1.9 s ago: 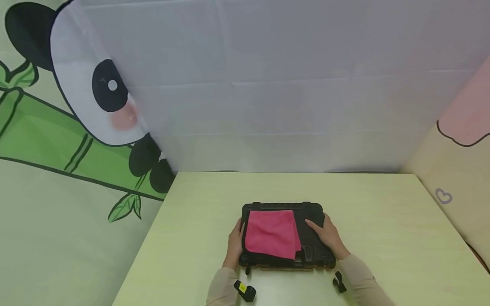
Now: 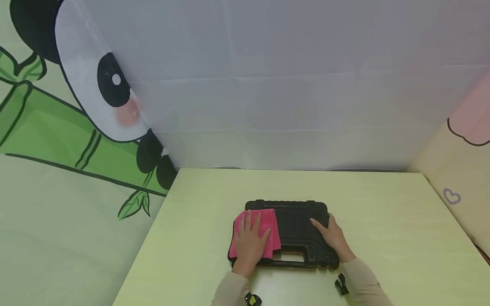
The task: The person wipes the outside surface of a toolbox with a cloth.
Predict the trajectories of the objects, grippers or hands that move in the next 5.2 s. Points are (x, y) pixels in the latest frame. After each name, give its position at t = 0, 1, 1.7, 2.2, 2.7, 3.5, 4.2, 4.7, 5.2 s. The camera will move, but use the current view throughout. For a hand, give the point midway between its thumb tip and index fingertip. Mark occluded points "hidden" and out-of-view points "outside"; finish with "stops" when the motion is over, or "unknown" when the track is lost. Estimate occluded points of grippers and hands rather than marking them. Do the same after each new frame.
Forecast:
pink cloth with black edging: (254, 235) (253, 222) (255, 209) (254, 230) (252, 266) (254, 217) (254, 222) (255, 261) (254, 245)
left hand: (258, 220) (249, 207) (253, 195) (249, 214) (247, 245) (246, 201) (248, 207) (251, 238) (250, 224)

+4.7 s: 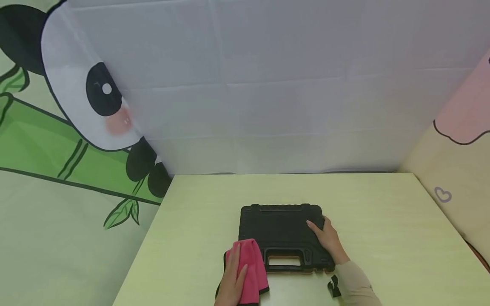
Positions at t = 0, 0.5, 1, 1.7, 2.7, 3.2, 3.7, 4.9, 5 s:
pink cloth with black edging: (246, 271) (246, 254) (249, 219) (246, 228) (243, 246) (249, 220) (247, 223) (282, 232) (285, 232)
left hand: (238, 250) (238, 235) (238, 206) (236, 215) (232, 229) (238, 205) (242, 209) (285, 220) (288, 220)

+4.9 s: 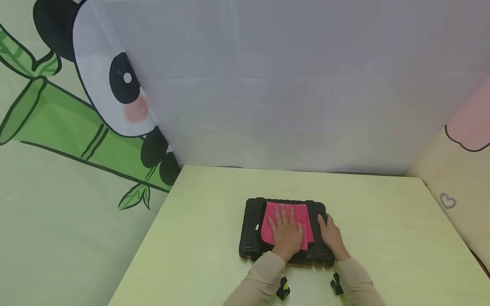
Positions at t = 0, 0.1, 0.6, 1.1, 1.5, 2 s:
pink cloth with black edging: (286, 226) (288, 227) (297, 226) (298, 226) (300, 222) hidden
left hand: (290, 214) (292, 215) (301, 215) (273, 203) (251, 211) unknown
right hand: (316, 213) (317, 213) (319, 213) (320, 210) (285, 207) unknown

